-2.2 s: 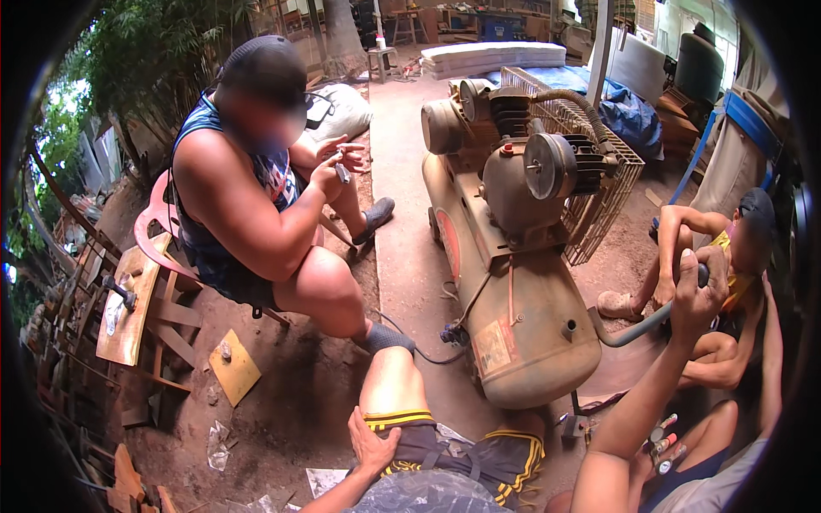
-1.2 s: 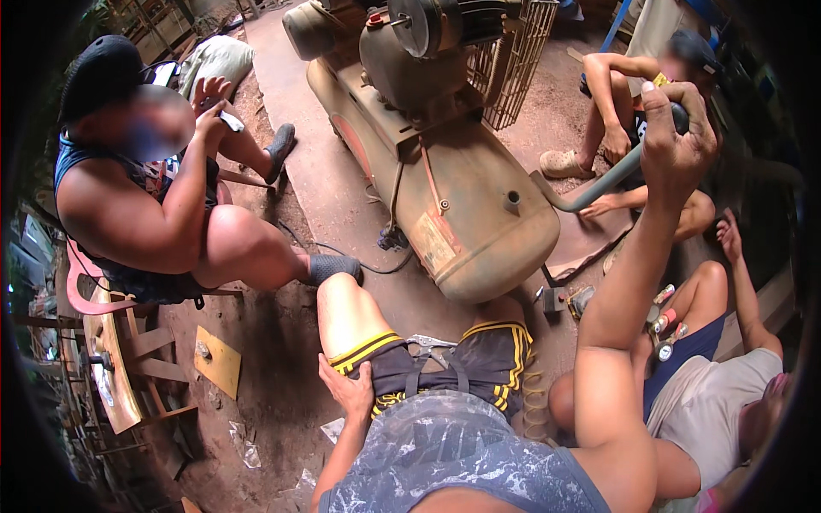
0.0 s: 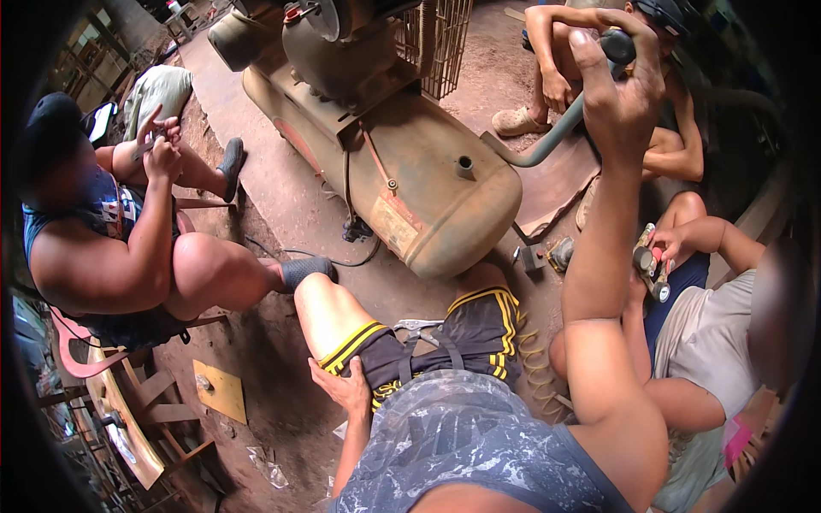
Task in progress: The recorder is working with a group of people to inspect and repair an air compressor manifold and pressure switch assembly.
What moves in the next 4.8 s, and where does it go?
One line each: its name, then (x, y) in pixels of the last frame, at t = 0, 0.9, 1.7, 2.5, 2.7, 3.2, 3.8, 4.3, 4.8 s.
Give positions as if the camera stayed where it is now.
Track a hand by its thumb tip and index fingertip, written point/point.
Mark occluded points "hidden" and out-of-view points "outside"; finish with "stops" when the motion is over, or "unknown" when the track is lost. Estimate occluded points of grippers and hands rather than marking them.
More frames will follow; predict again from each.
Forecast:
left hand: (354, 360)/(309, 359) (364, 355)/(321, 349) (368, 357)/(324, 356) (356, 373)/(315, 373) (358, 354)/(317, 343) (405, 324)/(392, 298) (403, 319)/(389, 294) (407, 312)/(392, 284) (408, 318)/(397, 296)
right hand: (584, 27)/(589, 24) (482, 165)/(484, 160) (473, 171)/(471, 166) (463, 157)/(460, 144) (542, 60)/(534, 22) outside (555, 333)/(557, 319) (622, 194)/(653, 176) (632, 168)/(661, 162)

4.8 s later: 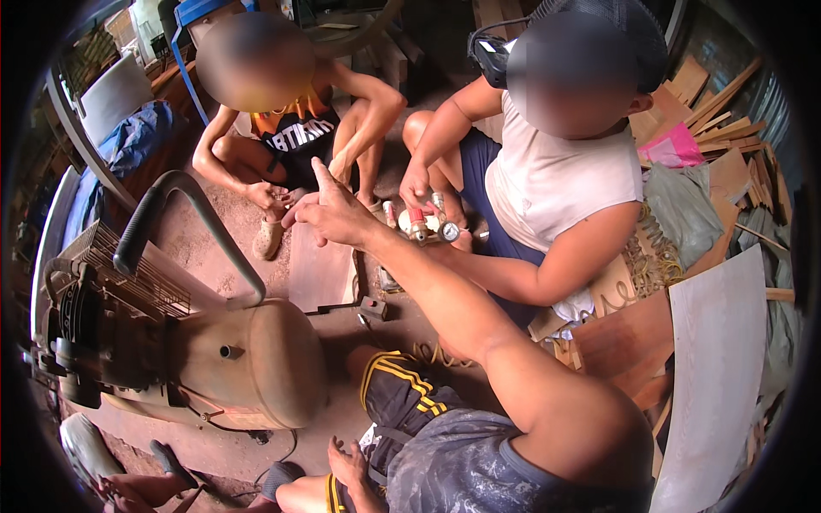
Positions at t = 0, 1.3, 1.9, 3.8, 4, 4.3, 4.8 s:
left hand: (353, 443)/(332, 439) (371, 448)/(361, 432) outside (379, 471)/(363, 454) (389, 444)/(385, 441) (396, 439)/(394, 438) (391, 440)/(391, 436)
right hand: (298, 214)/(327, 163) (319, 178)/(332, 126) (251, 197)/(266, 132) unknown

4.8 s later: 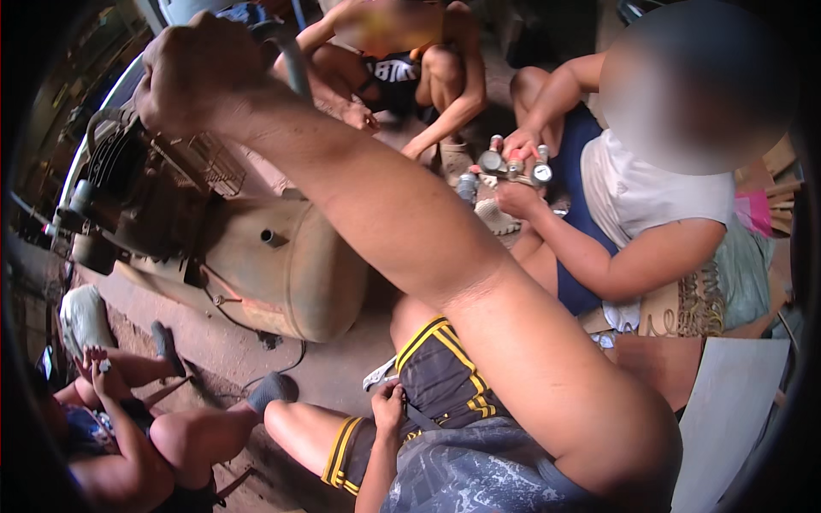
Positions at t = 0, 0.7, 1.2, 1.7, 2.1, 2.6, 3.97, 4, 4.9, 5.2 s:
left hand: (399, 385)/(401, 382) (414, 369)/(410, 362) (408, 369)/(406, 363) stops
right hand: (154, 85)/(166, 81) (196, 43)/(214, 40) (193, 42)/(213, 42) (193, 43)/(212, 40) (188, 42)/(203, 46) (185, 46)/(204, 46) (179, 51)/(195, 52) stops

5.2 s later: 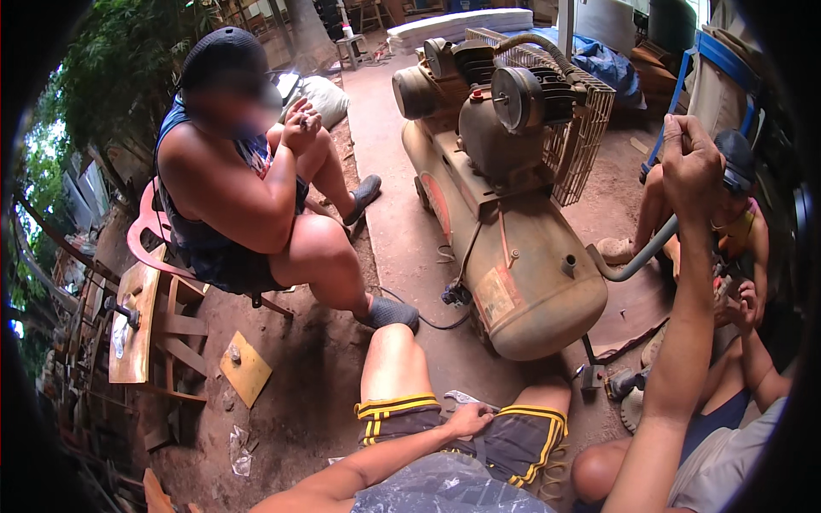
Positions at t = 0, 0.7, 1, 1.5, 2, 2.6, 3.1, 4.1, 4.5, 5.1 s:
left hand: (491, 416)/(489, 412) (490, 418)/(487, 414) (490, 416)/(488, 412) (490, 412)/(487, 408) (469, 389)/(467, 381) (446, 401)/(437, 391) (447, 411)/(442, 401) (458, 408)/(455, 400) (450, 408)/(446, 399) (443, 409)/(438, 400)
right hand: (670, 116)/(671, 125) (668, 113)/(669, 120) (669, 113)/(669, 119) (670, 114)/(671, 123) (671, 112)/(670, 117) (667, 115)/(666, 118) (667, 115)/(666, 119) (670, 118)/(670, 119) (673, 118)/(673, 112) (678, 120)/(676, 107)

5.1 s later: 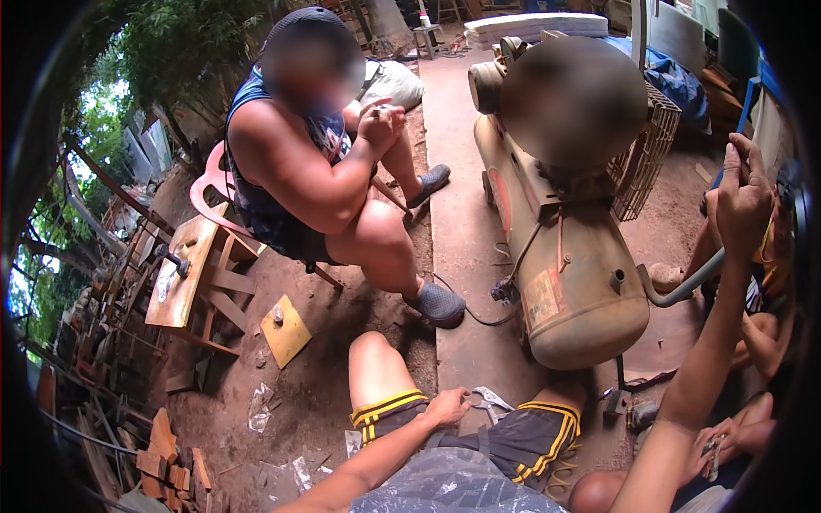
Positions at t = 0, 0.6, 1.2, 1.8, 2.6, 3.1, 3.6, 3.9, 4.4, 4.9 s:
left hand: (469, 403)/(467, 393) (465, 403)/(462, 394) (464, 403)/(461, 396) (466, 422)/(466, 415) (498, 374)/(502, 365) unknown

